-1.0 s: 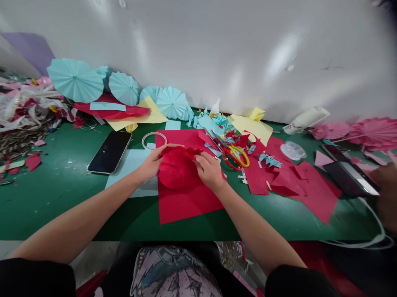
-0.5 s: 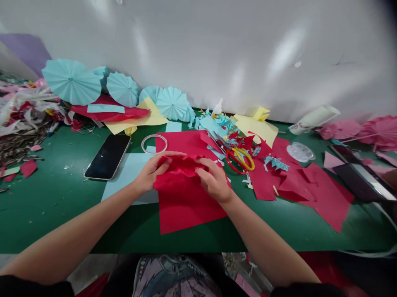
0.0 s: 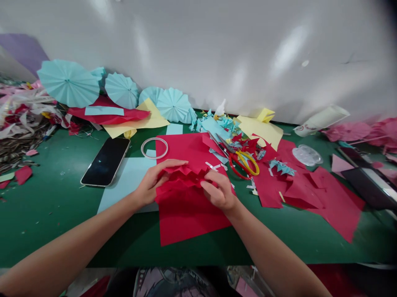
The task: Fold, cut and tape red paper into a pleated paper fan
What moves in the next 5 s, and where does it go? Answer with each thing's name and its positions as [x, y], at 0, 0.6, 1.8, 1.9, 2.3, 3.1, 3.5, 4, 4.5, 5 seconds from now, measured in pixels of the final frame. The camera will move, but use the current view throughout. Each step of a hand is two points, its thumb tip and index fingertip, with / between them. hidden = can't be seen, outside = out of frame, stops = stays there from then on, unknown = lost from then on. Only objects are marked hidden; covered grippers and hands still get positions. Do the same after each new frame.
red pleated paper fan: [182, 181] [181, 185] [207, 167] [218, 178] [201, 176] [221, 132] [220, 130] [208, 136] [212, 148] [205, 151]
left hand: [173, 173]/[186, 164] [175, 171]/[182, 157] [197, 142]/[205, 141] [199, 143]/[208, 143] unknown

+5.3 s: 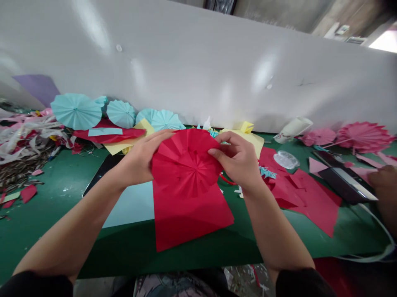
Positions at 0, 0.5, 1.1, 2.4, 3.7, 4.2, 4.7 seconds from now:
red pleated paper fan: [187, 163] [189, 165] [193, 167] [203, 170] [201, 174] [200, 174] [196, 173]
left hand: [176, 164]/[184, 136] [182, 166]/[192, 139] [181, 165]/[187, 140] [175, 174]/[184, 169] [182, 177]/[189, 161] [183, 173]/[186, 153] [172, 144]/[178, 156]
right hand: [208, 147]/[213, 146] [208, 148]/[213, 145] [217, 148]/[227, 138] [242, 160]/[243, 167] [232, 146]/[235, 147] [223, 144]/[222, 139] [217, 146]/[213, 144]

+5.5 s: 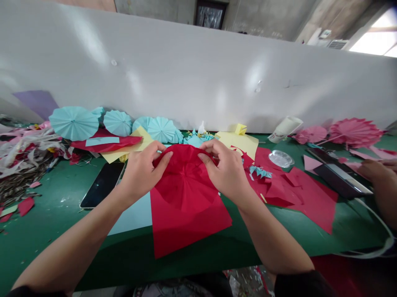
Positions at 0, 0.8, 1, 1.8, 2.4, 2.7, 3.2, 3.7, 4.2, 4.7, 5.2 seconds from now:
red pleated paper fan: [184, 177] [182, 187] [179, 193] [182, 185] [181, 177] [182, 174] [184, 178] [183, 183] [182, 185] [179, 180] [180, 173]
left hand: [171, 153]/[164, 158] [178, 168]/[172, 156] [180, 174]/[181, 171] [178, 164]/[180, 168] [178, 162]/[176, 170] [174, 158]/[171, 169] [177, 159]/[172, 170] [181, 168]/[174, 168] [175, 165]/[164, 170] [173, 162]/[164, 169] [170, 155]/[160, 164]
right hand: [202, 154]/[199, 154] [192, 163]/[190, 166] [189, 168]/[186, 171] [188, 166]/[188, 163] [191, 159]/[195, 160] [193, 155]/[199, 163] [196, 154]/[199, 164] [188, 162]/[195, 170] [186, 165]/[192, 168] [190, 162]/[193, 162] [191, 157]/[199, 166]

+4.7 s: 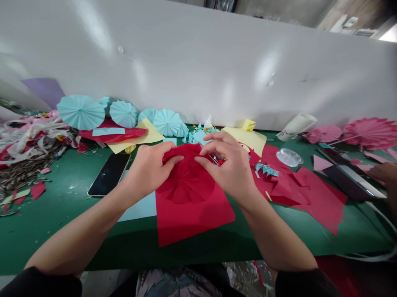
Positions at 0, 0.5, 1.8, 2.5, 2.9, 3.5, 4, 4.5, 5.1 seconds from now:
red pleated paper fan: [187, 173] [187, 166] [185, 164] [185, 171] [188, 169] [190, 157] [193, 158] [200, 154] [207, 155]
left hand: [181, 154]/[171, 162] [178, 147]/[167, 157] [176, 146]/[170, 154] [184, 154]/[180, 159] [184, 154]/[183, 155] [181, 155]/[180, 145] [182, 155]/[191, 152] [180, 162]/[196, 164] [186, 177]/[187, 189]
right hand: [198, 156]/[201, 156] [200, 150]/[207, 160] [197, 152]/[202, 153] [196, 155]/[204, 163] [197, 152]/[207, 163] [201, 149]/[201, 153] [203, 153]/[199, 159] [215, 150]/[206, 146] [222, 148]/[234, 139]

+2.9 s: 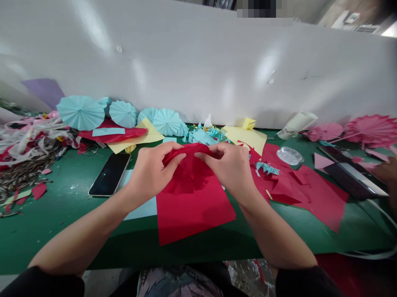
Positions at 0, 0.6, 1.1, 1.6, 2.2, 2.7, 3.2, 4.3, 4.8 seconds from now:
red pleated paper fan: [187, 168] [190, 156] [192, 156] [199, 152] [206, 153] [192, 157] [191, 151] [191, 159] [192, 160]
left hand: [184, 153]/[183, 154] [180, 154]/[180, 144] [181, 154]/[191, 151] [180, 161]/[195, 163] [185, 176]/[187, 188] [191, 164]/[196, 145] [179, 144]/[180, 149] [184, 150]/[190, 146] [183, 147]/[186, 152]
right hand: [196, 151]/[207, 162] [201, 148]/[201, 152] [203, 151]/[199, 158] [215, 148]/[206, 145] [222, 146]/[233, 137] [208, 149]/[203, 154] [209, 144]/[209, 138] [203, 144]/[215, 151] [206, 142]/[219, 148]

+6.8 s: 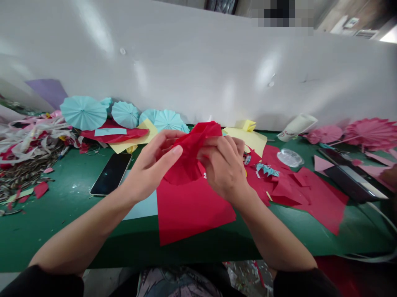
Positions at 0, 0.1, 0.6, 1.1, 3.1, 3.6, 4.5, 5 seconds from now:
red pleated paper fan: [189, 153] [190, 154] [188, 161] [178, 162] [183, 187] [177, 188] [178, 178] [180, 173]
left hand: [180, 145]/[188, 136] [176, 152]/[189, 135] [191, 204]/[187, 119] [192, 201]/[185, 112] [191, 266]/[214, 144] [186, 271]/[212, 141] [179, 232]/[194, 126] [179, 224]/[192, 126]
right hand: [207, 153]/[199, 159] [209, 152]/[201, 157] [199, 161]/[193, 168] [199, 168]/[189, 172] unknown

